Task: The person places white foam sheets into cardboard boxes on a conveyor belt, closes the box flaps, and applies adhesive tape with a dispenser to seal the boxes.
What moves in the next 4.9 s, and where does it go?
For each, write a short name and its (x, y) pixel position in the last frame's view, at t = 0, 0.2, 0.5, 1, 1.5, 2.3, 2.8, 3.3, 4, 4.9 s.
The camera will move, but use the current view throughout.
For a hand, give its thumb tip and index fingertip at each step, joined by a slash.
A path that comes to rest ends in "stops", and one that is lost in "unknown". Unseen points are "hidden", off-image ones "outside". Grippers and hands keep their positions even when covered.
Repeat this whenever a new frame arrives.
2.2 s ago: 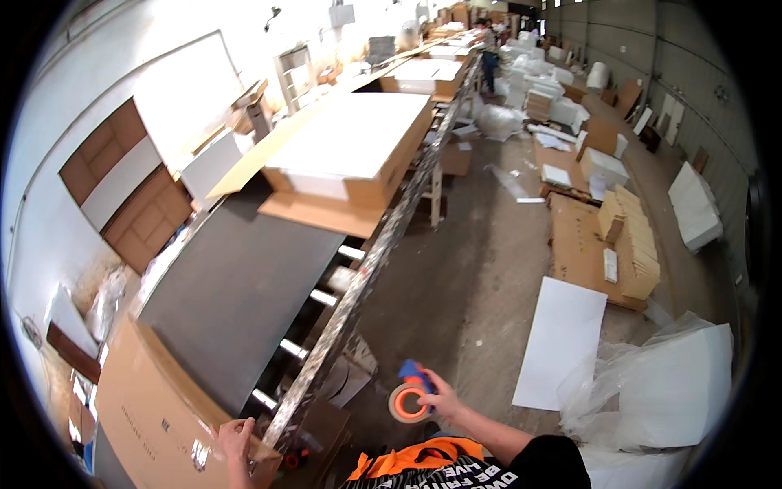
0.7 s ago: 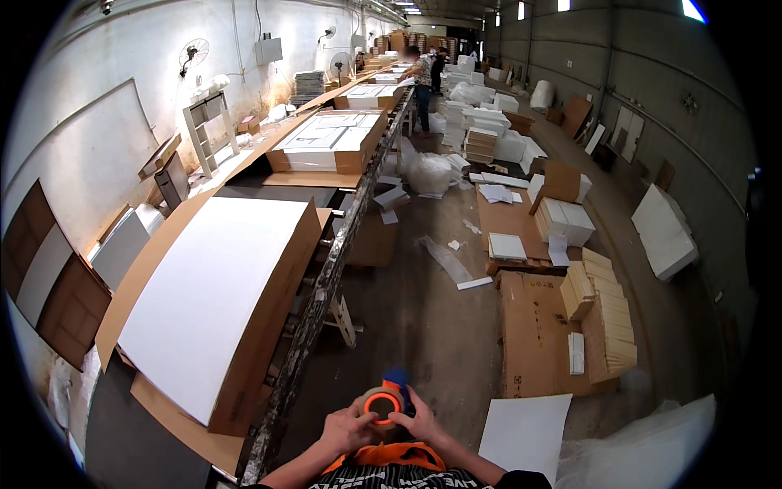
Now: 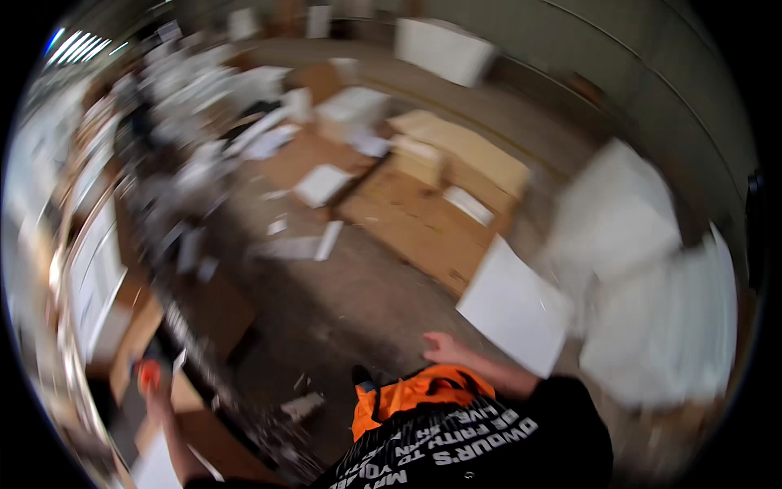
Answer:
orange and blue tape dispenser: (148, 374) hidden hidden hidden hidden hidden hidden hidden hidden (191, 453)
white foam sheet: hidden hidden hidden (728, 335) (728, 335) (726, 352) hidden (670, 382) (624, 303) (217, 131)
white foam sheet: hidden hidden hidden (731, 318) (731, 318) (725, 333) (702, 367) (702, 319) (628, 206) hidden
left hand: (170, 377)/(159, 373) (178, 358)/(167, 352) (262, 321)/(254, 310) (448, 322)/(448, 310) (495, 316)/(492, 310) (634, 394)/(628, 389) (692, 380)/(689, 372) (687, 384)/(682, 362) (624, 416)/(607, 406) unknown
right hand: (426, 360)/(427, 340) (435, 364)/(440, 349) (434, 378)/(439, 363) (504, 421)/(509, 414) (602, 445)/(598, 444) (711, 386)/(705, 392) (681, 445)/(682, 441) (704, 396)/(706, 392) (707, 295)/(709, 277) (333, 142)/(335, 125)

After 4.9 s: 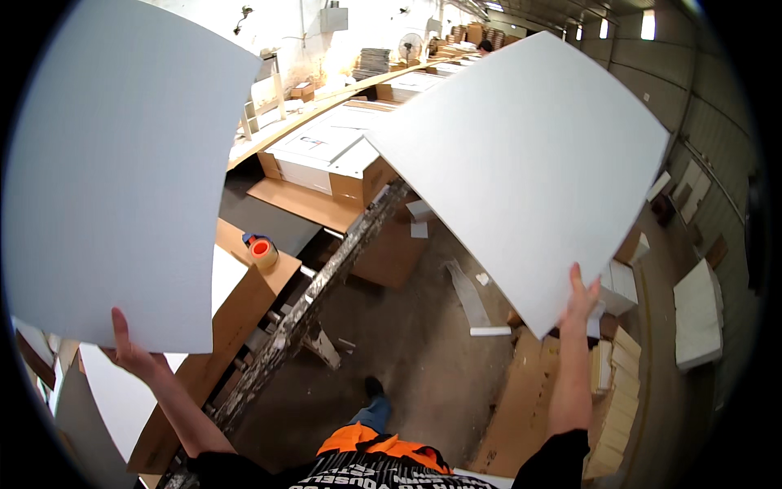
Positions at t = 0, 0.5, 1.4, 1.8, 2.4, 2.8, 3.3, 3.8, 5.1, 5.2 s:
white foam sheet: (528, 169) (366, 106) (358, 142) (379, 139) (346, 149) (324, 156) stops
white foam sheet: (128, 177) (196, 143) (293, 80) (333, 75) (415, 80) (429, 80) (408, 59) (414, 89) hidden hidden
left hand: (112, 310)/(95, 305) (150, 321)/(143, 322) (229, 190)/(206, 200) (277, 163)/(261, 161) (335, 159)/(317, 164) (358, 124)/(348, 128) (375, 115)/(361, 117) (448, 181)/(442, 196) (494, 346)/(493, 353) (480, 379)/(481, 382)
right hand: (574, 264)/(587, 257) (399, 134)/(422, 137) (369, 168)/(377, 169) (345, 187)/(346, 185) (482, 115)/(483, 119) (488, 113)/(487, 113) (445, 87)/(445, 90) (422, 104)/(434, 108) (267, 309)/(246, 300) (207, 313)/(191, 298)

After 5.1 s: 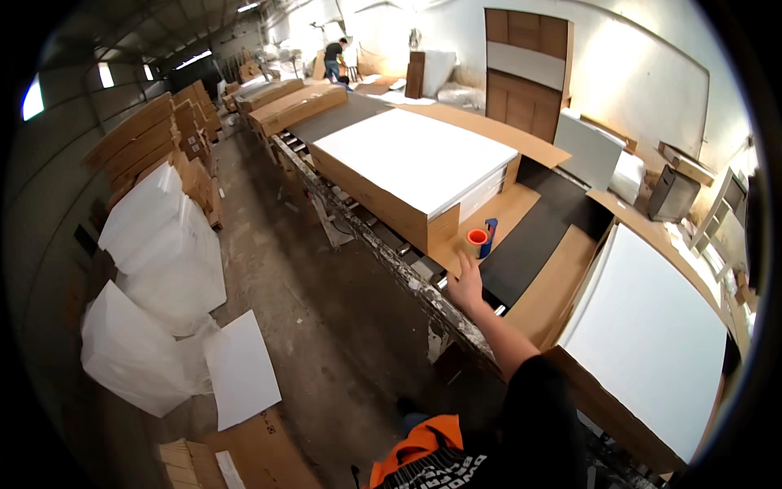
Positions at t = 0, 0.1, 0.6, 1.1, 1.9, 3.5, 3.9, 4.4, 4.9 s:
large flat cardboard box: (418, 171) (418, 171) (418, 171) (418, 171) (418, 171) (418, 171) (411, 186) (408, 178) (410, 167)
left hand: (330, 479)/(329, 477) (310, 448)/(312, 449) (274, 371)/(275, 377) (284, 236)/(282, 229) (342, 194)/(368, 174) (357, 196)/(367, 183) (365, 187)/(374, 177) (365, 185)/(375, 175) (364, 188)/(374, 186)
right hand: (447, 278)/(457, 258) (441, 220)/(456, 205) (432, 215)/(460, 207) (508, 256)/(532, 252) (404, 236)/(436, 216) (486, 164)/(506, 159) (533, 168)/(545, 167) (536, 173)/(539, 175) (388, 214)/(401, 208)

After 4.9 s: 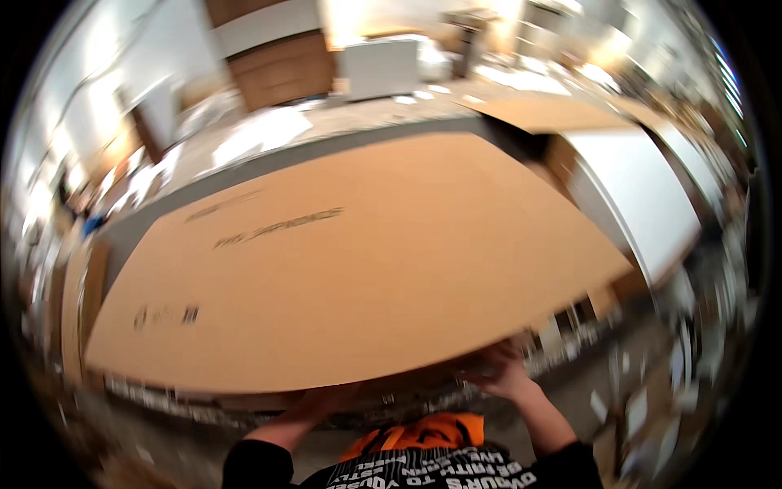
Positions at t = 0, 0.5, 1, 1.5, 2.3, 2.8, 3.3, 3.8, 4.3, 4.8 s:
orange and blue tape dispenser: (551, 277) (551, 277) hidden hidden hidden (550, 388) (457, 307) (449, 393) (439, 449) (254, 349)
large flat cardboard box: (354, 269) (359, 272) (347, 275) (343, 269) (319, 263) (356, 243) (326, 261) stops
left hand: (366, 371)/(364, 351) (362, 425)/(343, 348) (361, 403)/(367, 347) (369, 406)/(380, 350) (377, 397)/(390, 350) (391, 386)/(404, 338) (397, 375)/(404, 323) (381, 383)/(390, 334) (312, 402)/(302, 346) (268, 400)/(265, 367)
right hand: (474, 364)/(479, 341) (446, 381)/(443, 361) (437, 396)/(446, 386) (448, 363)/(451, 366) (488, 290)/(493, 290) (547, 391)/(554, 378) (464, 321)/(471, 291) (435, 403)/(444, 392) (434, 453)/(448, 436) (257, 359)/(266, 341)

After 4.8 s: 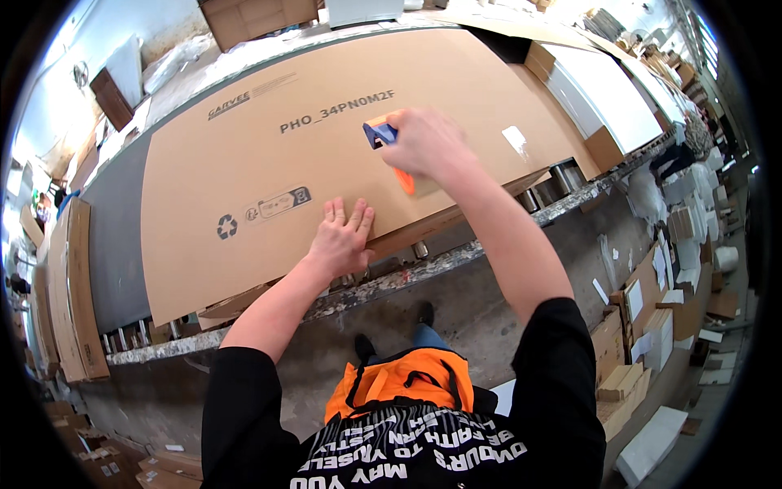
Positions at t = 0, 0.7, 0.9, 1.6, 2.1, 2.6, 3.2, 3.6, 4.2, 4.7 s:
orange and blue tape dispenser: (395, 153) (398, 262) (407, 259) (335, 201) (335, 201) (335, 201) (335, 201) (335, 201) (335, 201) (339, 222)
large flat cardboard box: (336, 165) (336, 165) (336, 165) (283, 188) (286, 187) (261, 186) (239, 213) (214, 219) (262, 192) (249, 200)
left hand: (367, 255)/(365, 210) (355, 262)/(354, 219) (298, 271)/(286, 234) (166, 304)/(174, 293) (229, 323)/(217, 277) (231, 320)/(222, 291) (224, 326)/(225, 308) (239, 338)/(225, 309) (221, 328)/(209, 279) (216, 330)/(206, 286)
right hand: (405, 157)/(406, 143) (405, 288)/(407, 274) (421, 253)/(405, 213) (258, 284)/(325, 270) (271, 302)/(310, 277) (212, 162)/(222, 135) (199, 115)/(214, 109) (207, 212)/(208, 183) (242, 299)/(239, 288) (344, 224)/(345, 199)

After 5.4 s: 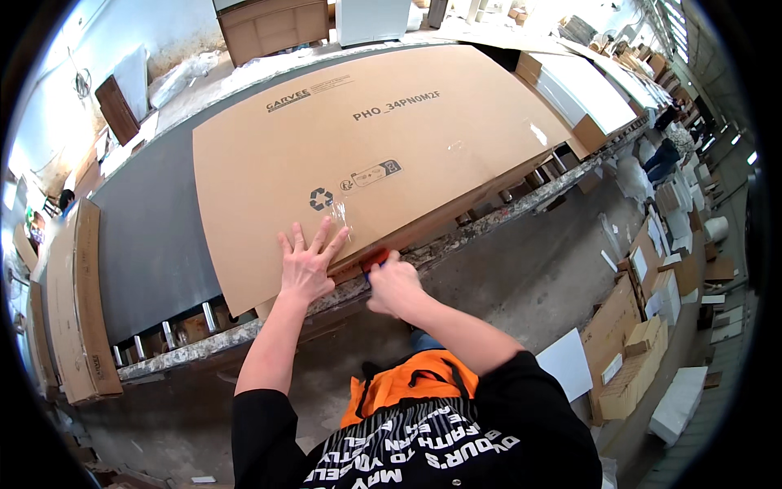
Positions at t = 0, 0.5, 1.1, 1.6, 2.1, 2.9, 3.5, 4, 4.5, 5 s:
orange and blue tape dispenser: (376, 263) (417, 294) (480, 249) (442, 263) (450, 205) (433, 214) (557, 152) (560, 191) (501, 139) (506, 136)
left hand: (322, 277)/(343, 230) (370, 260)/(349, 209) (426, 261)/(437, 257) (381, 265)/(389, 271) (281, 283)/(274, 290) (296, 281)/(279, 264) (457, 206)/(437, 169) (518, 175)/(501, 141) (452, 212)/(441, 162) (278, 313)/(234, 274)
right hand: (380, 305)/(384, 285) (431, 312)/(418, 274) (493, 258)/(481, 237) (474, 260)/(452, 260) (480, 209)/(451, 206) (448, 240)/(422, 226) (557, 167)/(551, 162) (553, 207)/(547, 203) (512, 135)/(504, 125) (517, 128)/(505, 128)

